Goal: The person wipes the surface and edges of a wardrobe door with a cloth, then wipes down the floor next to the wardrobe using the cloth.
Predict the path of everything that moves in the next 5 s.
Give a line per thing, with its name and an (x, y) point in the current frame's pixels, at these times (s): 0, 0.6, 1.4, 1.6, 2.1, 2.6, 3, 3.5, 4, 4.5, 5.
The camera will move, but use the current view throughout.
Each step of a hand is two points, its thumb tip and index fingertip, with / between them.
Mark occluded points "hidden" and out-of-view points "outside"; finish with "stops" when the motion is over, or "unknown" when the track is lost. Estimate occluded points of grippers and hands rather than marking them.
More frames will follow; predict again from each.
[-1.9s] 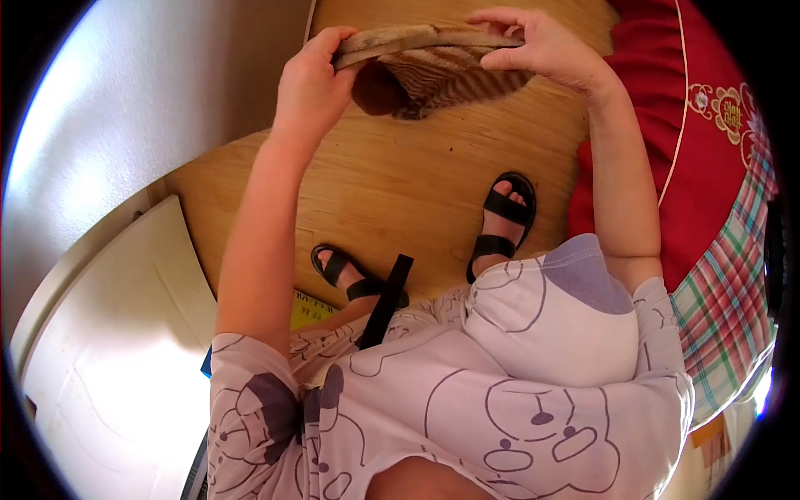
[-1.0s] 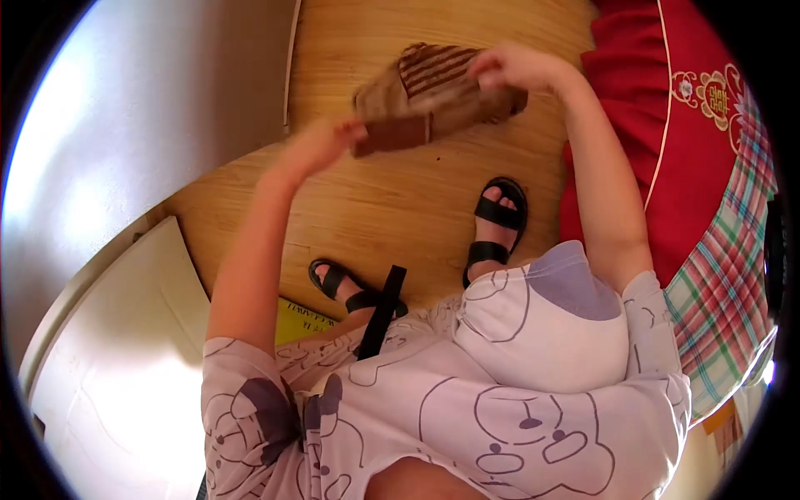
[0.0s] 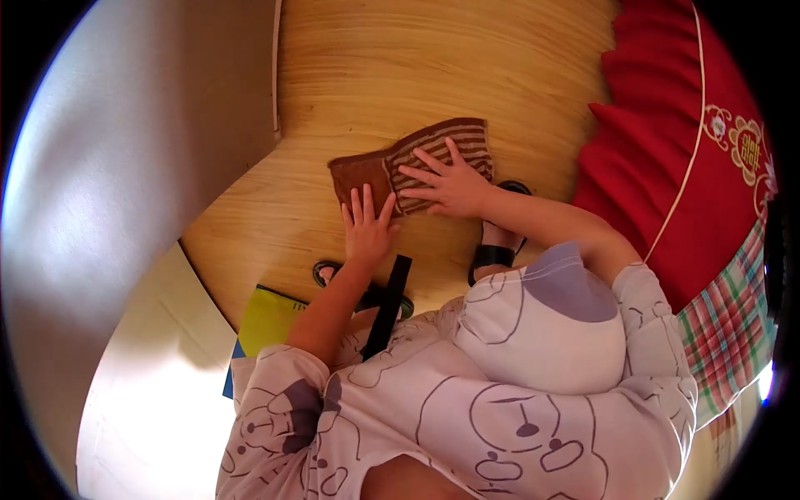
brown striped cloth: (410, 171) outside (405, 192) (445, 94) (489, 118) (503, 0) (498, 3) (497, 2) (449, 1) outside outside
left hand: (395, 222)/(393, 191) (362, 13)/outside (396, 236)/(395, 210) (429, 131)/(430, 95) (465, 165)/(472, 131) (478, 27)/outside (461, 32)/(460, 8) (447, 41)/(457, 14) (407, 40)/(415, 10) outside outside
right hand: (429, 213)/(404, 192) (401, 5)/outside (437, 228)/(421, 217) (457, 136)/(447, 116) (500, 149)/(493, 131) (513, 15)/outside (517, 19)/(507, 1) (534, 34)/(509, 10) (434, 19)/outside outside outside

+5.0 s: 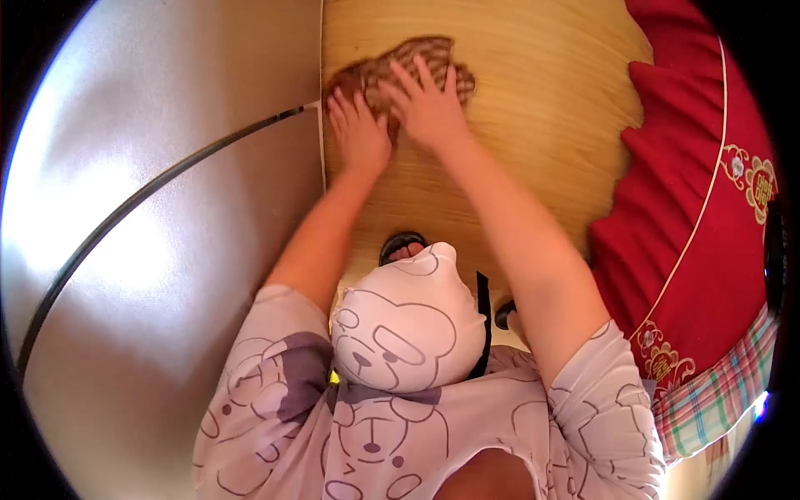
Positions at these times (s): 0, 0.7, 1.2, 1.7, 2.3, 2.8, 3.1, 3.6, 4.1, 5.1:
brown striped cloth: (398, 85) (391, 5) (462, 152) outside (538, 178) (616, 73) (601, 172) (577, 109) (557, 128) (427, 103)
left hand: (381, 119)/(356, 96) (379, 33)/(349, 14) (446, 181)/(440, 144) outside (515, 201)/(531, 165) (607, 87)/(613, 53) (574, 193)/(596, 171) (544, 122)/(559, 91) (532, 154)/(536, 113) (422, 156)/(397, 114)
right hand: (398, 110)/(387, 82) (390, 26)/outside (456, 183)/(466, 154) outside (515, 201)/(536, 180) (609, 84)/(621, 71) (575, 195)/(601, 189) (555, 120)/(578, 105) (534, 148)/(552, 125) (425, 140)/(426, 99)

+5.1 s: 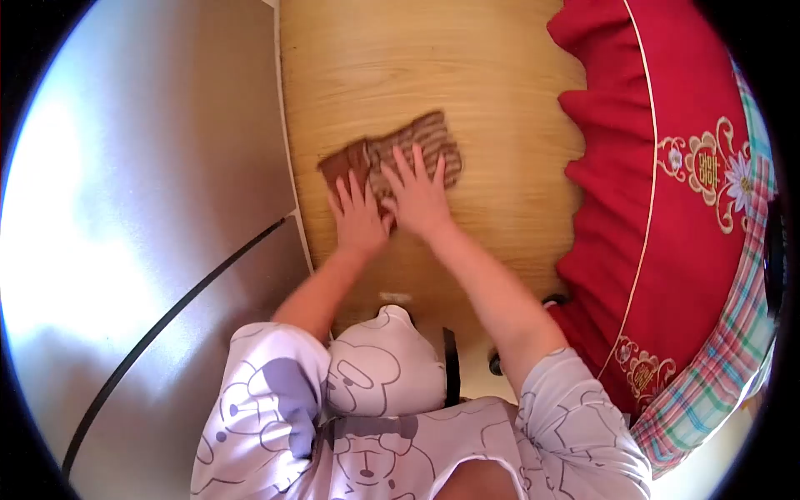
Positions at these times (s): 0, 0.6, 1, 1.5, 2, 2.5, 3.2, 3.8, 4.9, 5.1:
brown striped cloth: (390, 161) (386, 177) (386, 177) (385, 179) (374, 130) (372, 130) (367, 125) (359, 106) (339, 137) (334, 123)
left hand: (389, 208)/(366, 173) (388, 225)/(363, 191) (387, 229)/(366, 193) (388, 226)/(363, 193) (370, 163)/(347, 131) (356, 160)/(349, 125) (373, 168)/(343, 143) (358, 138)/(332, 123) (390, 175)/(364, 165) (381, 149)/(353, 143)
right hand: (388, 194)/(388, 158) (390, 217)/(382, 175) (401, 229)/(393, 189) (410, 233)/(402, 198) (387, 190)/(385, 158) (437, 190)/(416, 152) (395, 172)/(364, 150) (375, 138)/(353, 122) (347, 166)/(329, 158) (337, 140)/(322, 140)

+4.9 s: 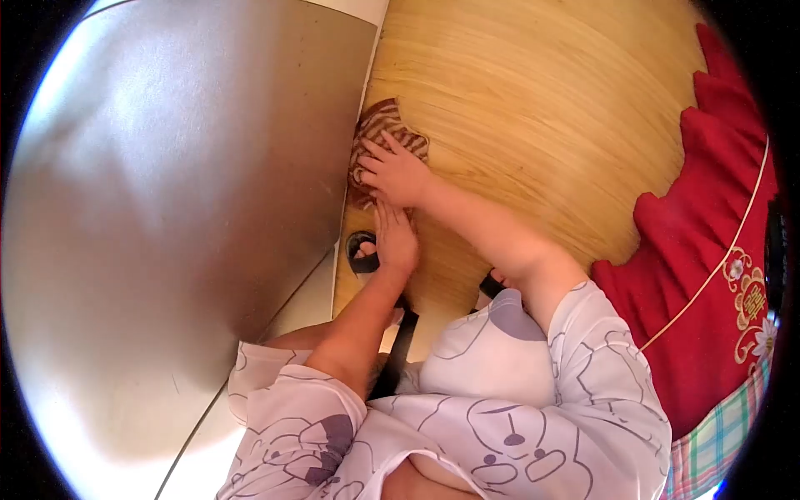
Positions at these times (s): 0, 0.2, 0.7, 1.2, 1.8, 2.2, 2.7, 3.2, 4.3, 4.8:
brown striped cloth: (385, 152) (387, 139) (401, 43) (375, 144) (407, 107) (479, 25) (514, 184) (561, 63) (613, 203) (662, 122)
left hand: (408, 216)/(392, 191) (415, 189)/(394, 165) (423, 124)/(402, 97) (419, 189)/(395, 165) (374, 194)/(356, 181) (420, 178)/(410, 144) (507, 235)/(511, 183) (564, 111)/(559, 59) (549, 190)/(570, 155) (521, 186)/(548, 163)
right hand: (376, 192)/(364, 170) (380, 162)/(367, 148) (384, 77)/(380, 64) (370, 146)/(359, 139) (392, 147)/(387, 123) (452, 50)/(445, 18) (488, 202)/(498, 171) (535, 90)/(542, 53) (595, 205)/(625, 199) (658, 121)/(688, 129)

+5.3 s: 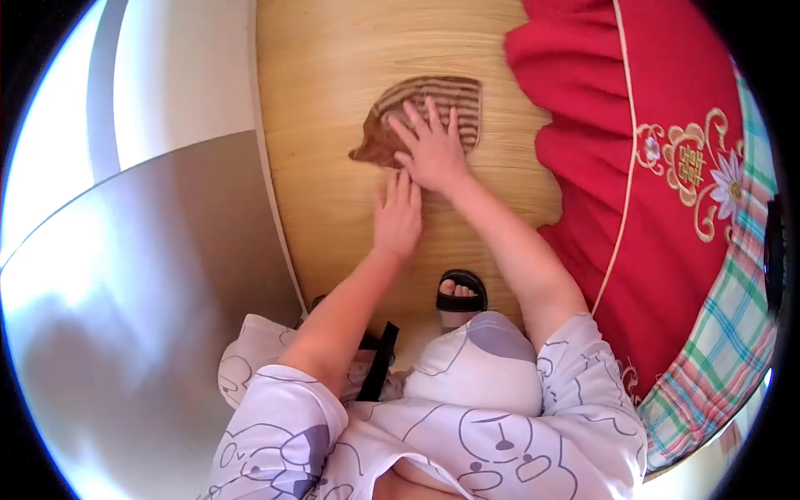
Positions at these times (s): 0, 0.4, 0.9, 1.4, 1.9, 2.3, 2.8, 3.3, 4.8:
brown striped cloth: (421, 120) (350, 44) (299, 163) (249, 202) (210, 162) (211, 160) (223, 111) (333, 131) (294, 83)
left hand: (418, 212)/(413, 175) (388, 215)/(359, 178) (389, 212)/(366, 180) (393, 201)/(369, 172) (396, 193)/(368, 168) (392, 206)/(367, 172) (400, 198)/(379, 171) (392, 211)/(377, 178) (377, 209)/(380, 203)
right hand: (401, 143)/(399, 107) (332, 68)/(320, 42) (301, 173)/(278, 171) (267, 205)/(238, 208) (229, 179)/(206, 162) (225, 171)/(202, 155) (232, 102)/(214, 82) (338, 150)/(318, 137) (311, 113)/(286, 98)

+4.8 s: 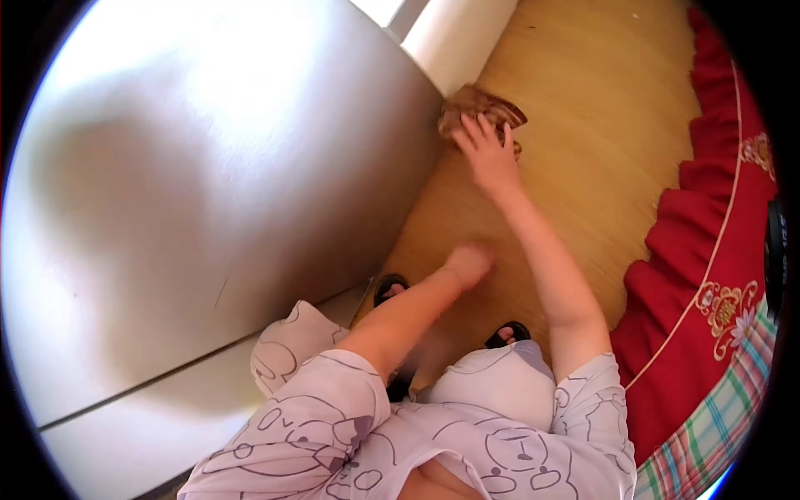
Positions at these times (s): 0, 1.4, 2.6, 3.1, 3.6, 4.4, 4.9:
brown striped cloth: (480, 120) (509, 110) (542, 75) (485, 90) (497, 36) (508, 33) (502, 100)
left hand: (484, 268)/(487, 264) (532, 117)/(504, 92) (553, 98)/(535, 96) (632, 94)/(617, 82) (605, 82)/(593, 70) (611, 83)/(603, 63) (613, 75)/(603, 57)
right hand: (479, 154)/(468, 129) (597, 218)/(608, 188) (545, 92)/(528, 65) (488, 88)/(492, 70) (495, 37)/(511, 31) (514, 45)/(510, 23) (500, 117)/(480, 103)

